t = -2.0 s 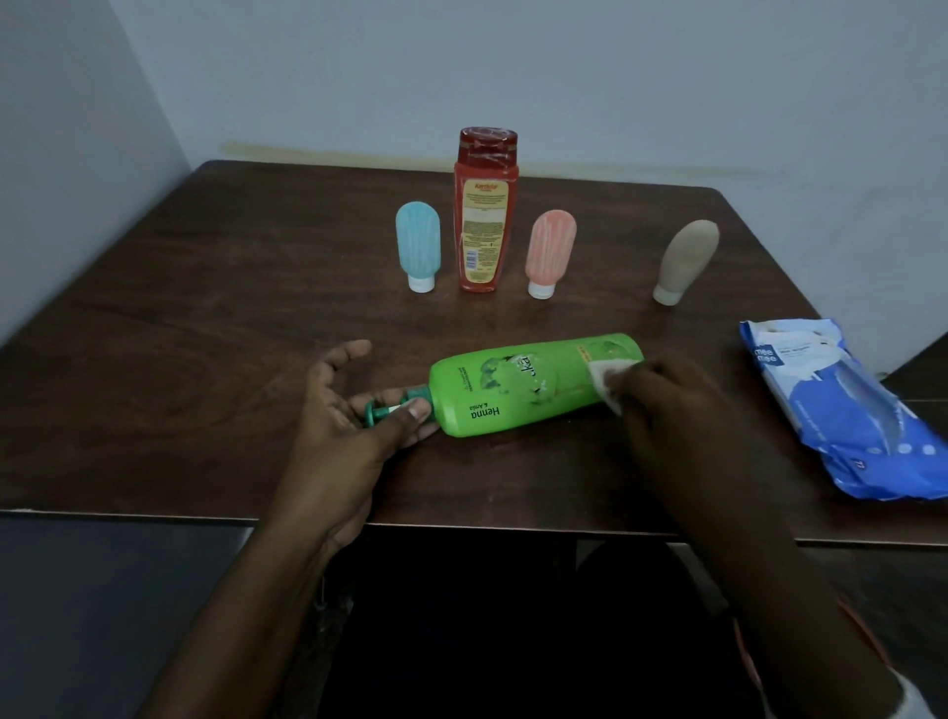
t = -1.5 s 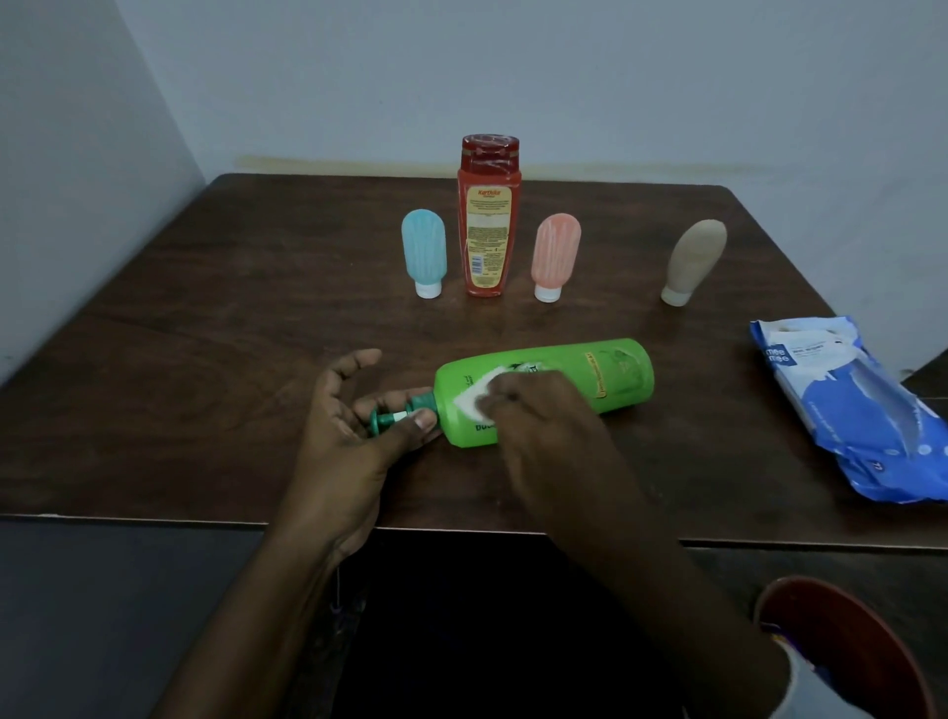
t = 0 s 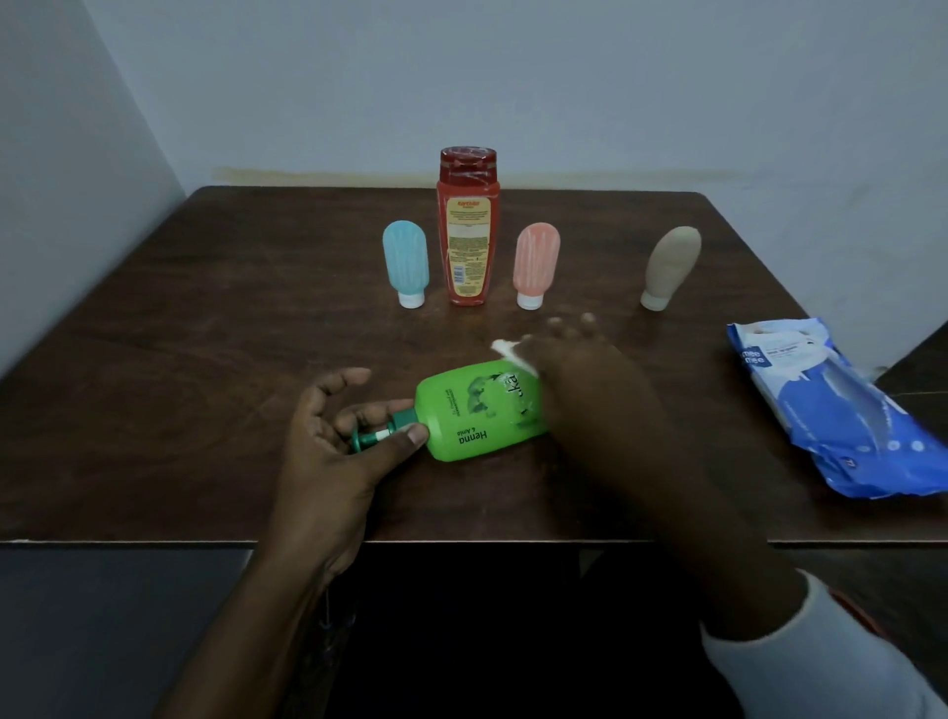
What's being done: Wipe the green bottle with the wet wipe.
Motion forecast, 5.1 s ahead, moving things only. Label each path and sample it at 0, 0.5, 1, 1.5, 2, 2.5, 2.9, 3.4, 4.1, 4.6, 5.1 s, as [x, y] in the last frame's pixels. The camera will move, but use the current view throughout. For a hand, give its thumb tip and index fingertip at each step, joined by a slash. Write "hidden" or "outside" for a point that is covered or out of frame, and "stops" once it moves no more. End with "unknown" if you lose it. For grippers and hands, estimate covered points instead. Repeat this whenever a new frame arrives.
white wet wipe: [512, 353] [616, 378] [582, 332] [480, 359] [598, 349] [583, 335] [577, 336] [589, 340] [590, 337] [514, 376] [606, 363]
right hand: [559, 369]/[529, 335] [640, 424]/[622, 381] [599, 342]/[585, 331] [519, 396]/[483, 356] [617, 359]/[603, 336] [595, 347]/[586, 329] [597, 339]/[599, 342] [613, 368]/[611, 356] [605, 351]/[597, 340] [523, 423]/[506, 394] [618, 396]/[606, 376]

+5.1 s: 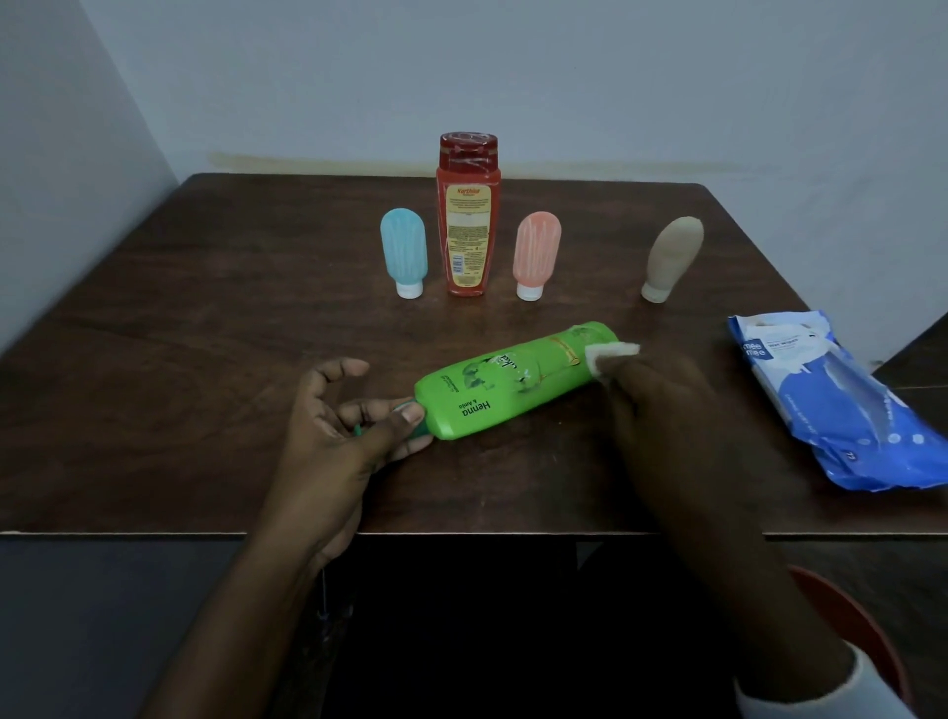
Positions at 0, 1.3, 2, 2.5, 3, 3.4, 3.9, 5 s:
green pump bottle: [504, 384] [519, 387] [516, 391] [528, 392] [521, 392] [517, 368] [530, 400] [539, 388]
white wet wipe: [607, 354] [431, 388] [446, 376] [425, 382] [601, 324] [620, 311] [556, 328] [422, 385]
left hand: [413, 413]/[369, 368] [428, 435]/[373, 362] [430, 433]/[378, 372] [434, 435]/[387, 376] [429, 444]/[418, 413] [428, 407]/[412, 381] [427, 399]/[423, 420] [447, 444]/[432, 413]
right hand: [619, 388]/[607, 367] [494, 395]/[463, 365] [493, 397]/[459, 362] [463, 403]/[447, 368] [634, 338]/[617, 337] [649, 320]/[622, 295] [583, 341]/[551, 315] [463, 408]/[426, 357]

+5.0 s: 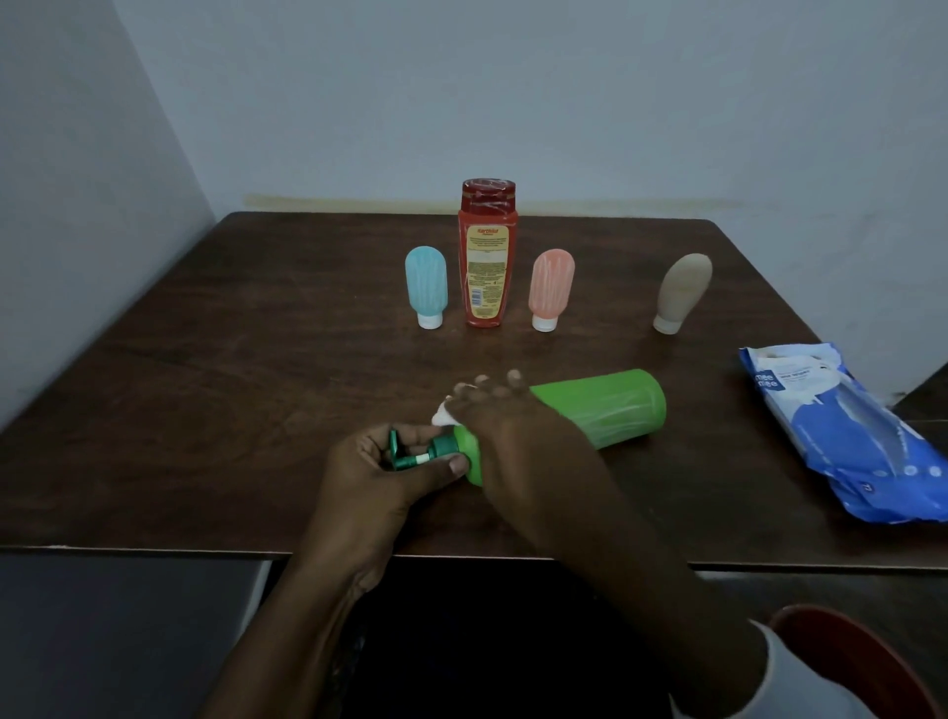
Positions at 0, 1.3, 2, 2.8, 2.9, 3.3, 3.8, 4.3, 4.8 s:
green pump bottle: [554, 418] [538, 421] [531, 420] [534, 421] [534, 423] [526, 423] [534, 417] stops
white wet wipe: [443, 414] [441, 420] [505, 389] [586, 363] [532, 373] [561, 372] [612, 385] [605, 381] [621, 373]
left hand: [466, 470]/[452, 440] [454, 470]/[446, 452] [454, 470]/[441, 438] [459, 470]/[444, 437] [460, 471]/[444, 438] [452, 462]/[439, 436] [438, 444]/[441, 439] [442, 448]/[447, 441] [443, 451]/[449, 443]
right hand: [482, 436]/[447, 387] [482, 458]/[456, 414] [550, 421]/[509, 363] [610, 375]/[588, 335] [537, 409]/[515, 352] [592, 389]/[560, 340] [647, 427]/[608, 375] [643, 415]/[613, 361] [650, 412]/[623, 355]

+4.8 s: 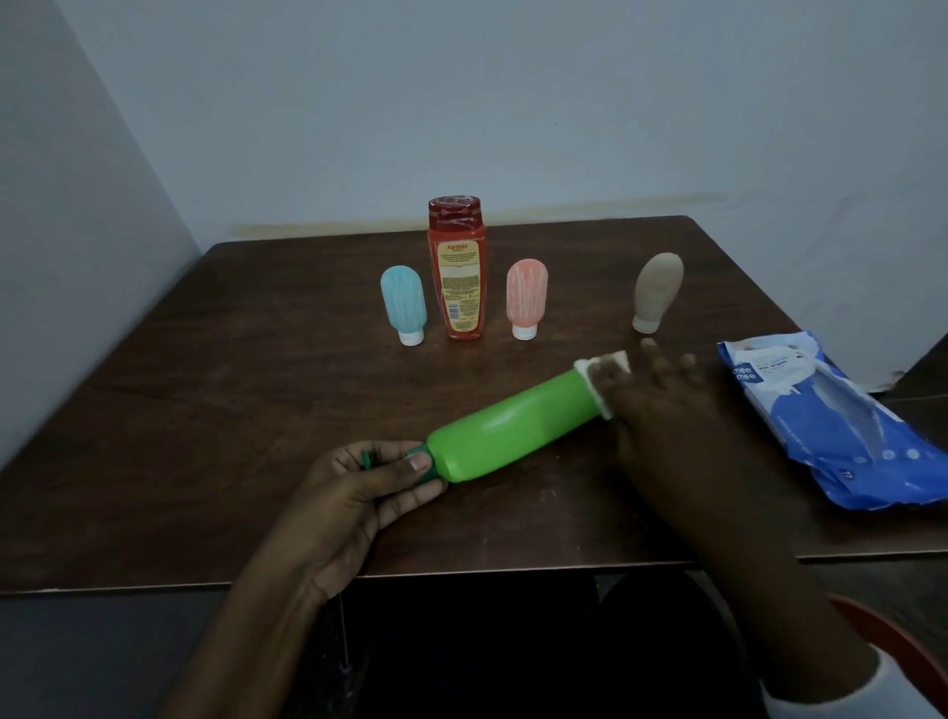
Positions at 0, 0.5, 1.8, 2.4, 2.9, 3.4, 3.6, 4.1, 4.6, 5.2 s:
green pump bottle: [512, 424] [515, 429] [525, 427] [522, 432] [525, 430] [517, 436] [527, 432] [529, 428] [527, 430] [557, 354]
white wet wipe: [597, 377] [497, 425] [431, 439] [455, 434] [428, 453] [497, 403] [472, 426] [425, 437] [624, 370] [553, 257]
left hand: [422, 467]/[429, 459] [426, 474]/[425, 460] [440, 492]/[434, 464] [443, 495]/[433, 462] [440, 494]/[428, 469] [440, 500]/[428, 465] [443, 499]/[426, 468] [440, 503]/[426, 466] [439, 493]/[424, 449] [521, 289]/[505, 204]
right hand: [627, 413]/[598, 358] [550, 455]/[506, 407] [449, 439]/[428, 424] [482, 468]/[460, 416] [473, 487]/[444, 441] [540, 428]/[504, 386] [515, 458]/[481, 408] [470, 479]/[446, 434] [641, 376]/[627, 380] [571, 248]/[531, 222]

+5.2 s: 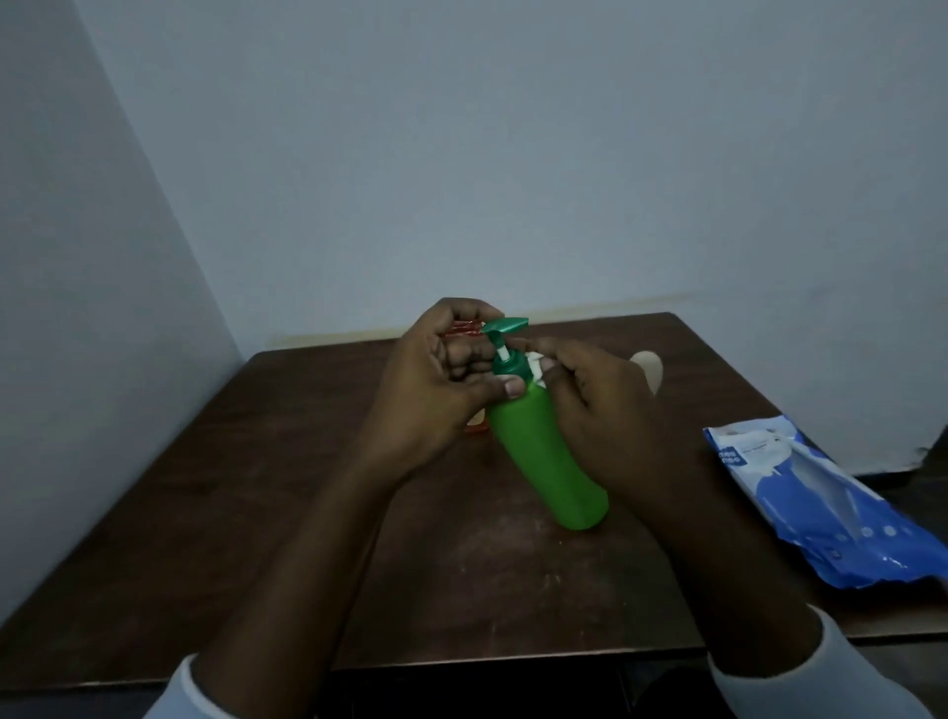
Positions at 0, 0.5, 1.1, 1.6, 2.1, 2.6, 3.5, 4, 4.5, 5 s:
green pump bottle: [545, 445] [570, 435] [574, 424] [542, 427] [542, 425] [540, 428] [547, 406] [550, 351] [576, 313] [564, 311]
white wet wipe: [536, 368] [579, 368] [599, 375] [563, 388] [573, 437] [576, 427] [549, 392] [624, 377] [594, 311] [598, 336]
left hand: [513, 393]/[497, 329] [545, 362]/[545, 297] [579, 357]/[548, 247] [560, 354]/[540, 295] [547, 445]/[540, 409] [546, 473]/[540, 431] [481, 382]/[559, 389] [566, 331]/[582, 329] [595, 277]/[611, 292] [575, 263]/[584, 275]
right hand: [549, 360]/[517, 342] [587, 346]/[573, 341] [603, 358]/[588, 345] [575, 377]/[563, 360] [580, 444]/[576, 428] [579, 420]/[570, 406] [568, 417]/[543, 379] [646, 412]/[636, 375] [636, 352]/[610, 320] [613, 384]/[592, 350]

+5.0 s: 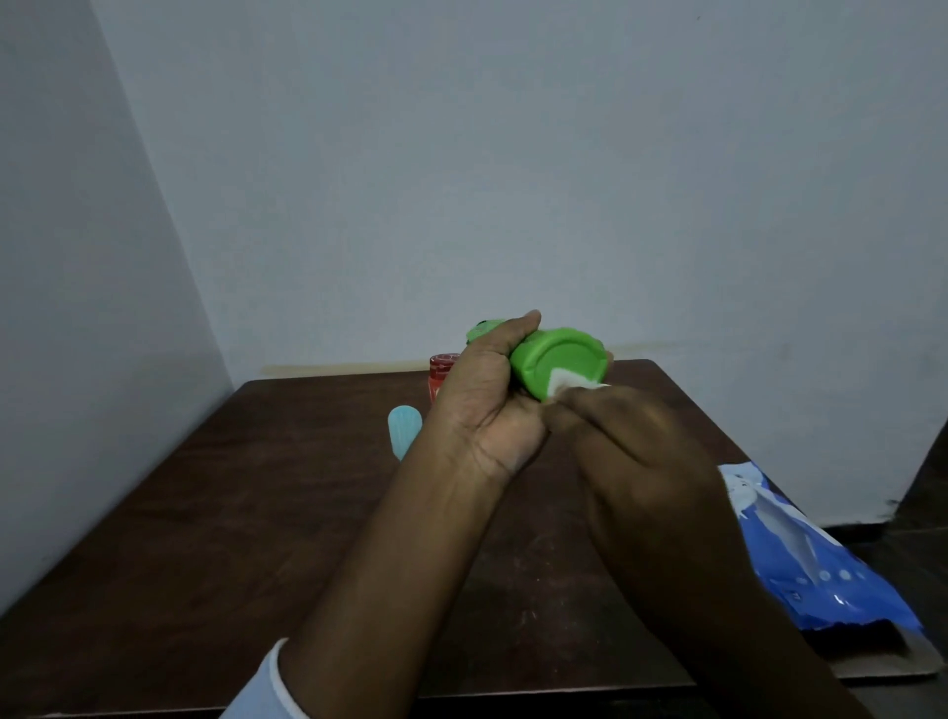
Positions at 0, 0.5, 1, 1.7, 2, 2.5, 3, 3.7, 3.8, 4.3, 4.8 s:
green pump bottle: [544, 357] [526, 366] [513, 359] [513, 473] [506, 476] stops
white wet wipe: [570, 383] [556, 344] [589, 430] [573, 435] [533, 413] [548, 368] [496, 362] [520, 346] [467, 384] [519, 400] [478, 387]
left hand: [554, 316]/[562, 327] [542, 323]/[554, 332] [538, 350]/[547, 346] [523, 519]/[509, 450] [513, 488]/[507, 444] stops
right hand: [582, 426]/[566, 395] [587, 403]/[565, 368] [615, 432]/[594, 404] [589, 435]/[574, 413] [539, 401]/[527, 379] [556, 347]/[543, 339] [507, 363]/[489, 345] [533, 370]/[520, 344] [495, 411]/[480, 377] [544, 405]/[523, 384] [513, 383]/[487, 379]

